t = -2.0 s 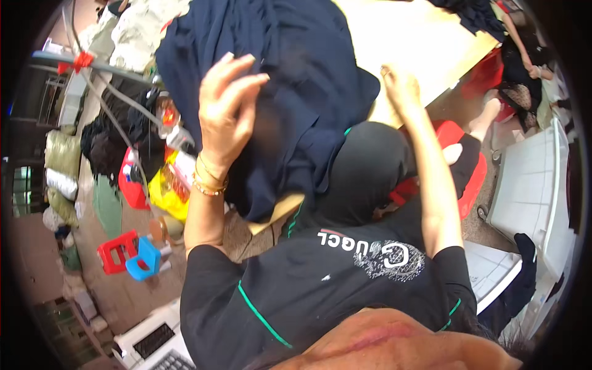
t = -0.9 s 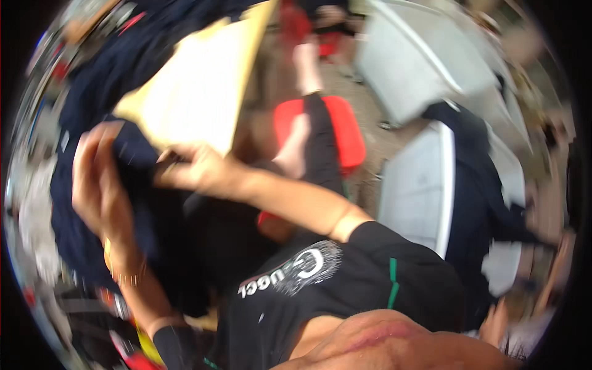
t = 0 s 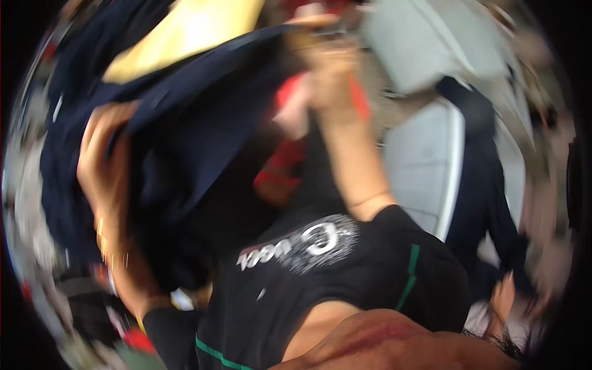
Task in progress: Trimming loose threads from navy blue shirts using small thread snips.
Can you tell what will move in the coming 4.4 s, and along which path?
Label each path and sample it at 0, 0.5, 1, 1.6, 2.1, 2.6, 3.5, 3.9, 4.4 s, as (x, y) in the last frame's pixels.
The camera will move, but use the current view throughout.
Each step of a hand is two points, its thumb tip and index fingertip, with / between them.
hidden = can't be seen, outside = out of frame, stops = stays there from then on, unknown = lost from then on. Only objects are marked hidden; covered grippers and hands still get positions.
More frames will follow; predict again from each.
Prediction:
small metal thread snips: (329, 34) (320, 80) (310, 125) (263, 157) (231, 159) (231, 159) (233, 159) (235, 162) (228, 118)
navy blue buttoned shirt: (199, 120) (185, 190) (185, 194) (194, 170) (155, 157) (154, 154) (162, 157) (165, 162) (170, 204)
left hand: (121, 138)/(129, 115) (153, 171)/(149, 158) (159, 154)/(147, 142) (159, 169)/(164, 149) (131, 165)/(136, 152) (132, 161)/(133, 150) (141, 172)/(144, 159) (143, 167)/(149, 149) (161, 174)/(157, 156)
right hand: (285, 62)/(278, 47) (282, 123)/(276, 110) (282, 126)/(272, 113) (259, 150)/(249, 150) (215, 166)/(216, 159) (218, 165)/(219, 155) (221, 163)/(223, 154) (219, 166)/(220, 156) (228, 128)/(217, 112)

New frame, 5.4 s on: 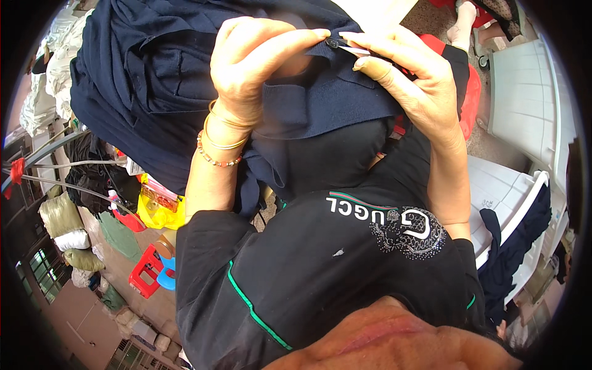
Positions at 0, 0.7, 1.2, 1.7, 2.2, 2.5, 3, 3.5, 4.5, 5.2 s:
small metal thread snips: (368, 55) (373, 42) (422, 89) (433, 61) (408, 52) (407, 53) (378, 40) (428, 43) hidden outside
navy blue buttoned shirt: (319, 97) (322, 95) (322, 91) (339, 87) (331, 86) (326, 94) (318, 76) (347, 79) (321, 89) (289, 82)
left hand: (306, 58)/(321, 34) (305, 57)/(319, 36) (322, 44)/(332, 12) (368, 38)/(379, 36) (348, 20)/(359, 24) (345, 24)/(357, 27) (314, 22)/(323, 23) (317, 8)/(322, 8) outside outside
right hand: (360, 67)/(350, 40) (367, 55)/(362, 30) (387, 99)/(394, 68) (411, 60)/(410, 44) (391, 57)/(395, 26) (389, 60)/(393, 28) (363, 48)/(369, 22) (406, 43)/(414, 29) (369, 12)/outside outside

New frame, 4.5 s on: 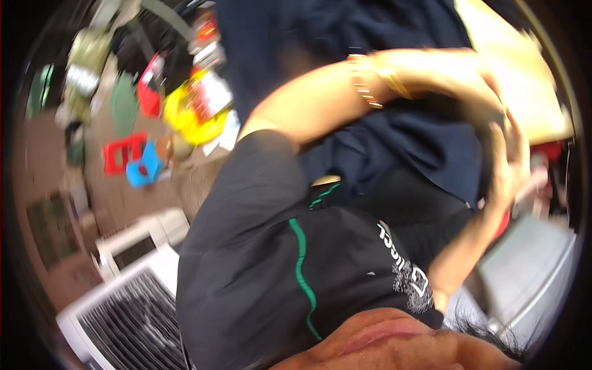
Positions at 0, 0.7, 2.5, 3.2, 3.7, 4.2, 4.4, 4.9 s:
small metal thread snips: hidden (522, 120) (493, 195) (482, 192) (515, 205) (499, 166) (503, 158) (507, 148)
navy blue buttoned shirt: (421, 143) (417, 123) hidden hidden hidden hidden hidden hidden
navy blue buttoned shirt: hidden hidden (368, 63) (394, 65) (461, 108) (441, 108) (440, 110) (447, 114)
left hand: (499, 115)/(495, 111) (475, 55)/(468, 56) unknown
right hand: (494, 126)/(504, 114) (506, 105)/(517, 91) (486, 192)/(496, 184) (473, 187)/(484, 175) (503, 201)/(521, 192) (484, 157)/(504, 140) (490, 152)/(510, 133) (498, 148)/(514, 133)

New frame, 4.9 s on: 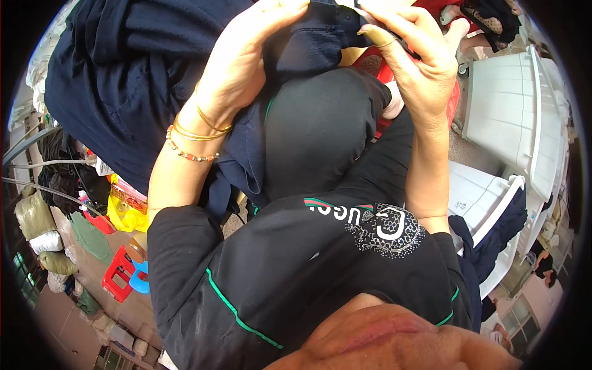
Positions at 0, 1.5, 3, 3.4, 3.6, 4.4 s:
small metal thread snips: (375, 22) (351, 28) (418, 52) (424, 98) (418, 106) (371, 87)
navy blue buttoned shirt: (301, 44) (296, 59) (285, 49) (333, 65) (348, 76) (327, 72)
left hand: (296, 7)/(308, 5) (298, 19)/(318, 24) (237, 23)/(248, 32) (338, 79)/(346, 40) (333, 70)/(349, 69) (326, 72)/(340, 68)
right hand: (366, 31)/(368, 2) (339, 41)/(331, 7) (375, 35)/(382, 22) (374, 68)/(381, 50) (367, 112)/(375, 70) (359, 101)/(354, 55)

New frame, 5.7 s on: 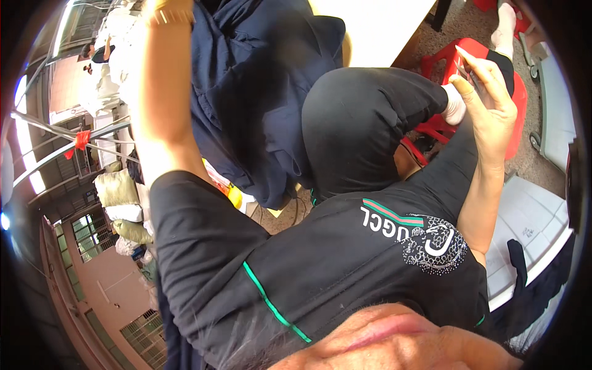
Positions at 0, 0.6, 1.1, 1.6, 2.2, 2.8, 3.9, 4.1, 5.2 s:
small metal thread snips: (465, 70) (311, 23) (344, 9) hidden hidden (509, 102) (503, 106) (527, 117) (467, 75)
navy blue buttoned shirt: (264, 102) (264, 102) (271, 90) (299, 64) (322, 12) (453, 104) (449, 117) (453, 110) (403, 97)
right hand: (450, 80)/(457, 51) (291, 32)/(297, 31) (313, 28)/(314, 21) unknown

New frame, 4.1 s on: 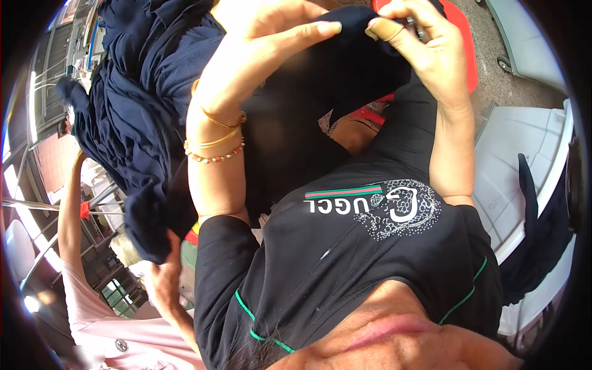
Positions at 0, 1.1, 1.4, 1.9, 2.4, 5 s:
small metal thread snips: (416, 28) (336, 30) (367, 29) (398, 90) (385, 79) (386, 38)
navy blue buttoned shirt: (319, 74) (282, 86) (284, 101) (259, 82) (264, 82) hidden
left hand: (319, 31)/(329, 26) (285, 44)/(290, 28) (284, 60)/(289, 42) (236, 86)/(215, 67) (233, 79)/(232, 66) (93, 63)/(103, 54)
right hand: (410, 45)/(410, 36) (317, 46)/(299, 9) (324, 41)/(327, 27) (354, 52)/(346, 41) (346, 77)/(332, 59) (374, 44)/(370, 23)

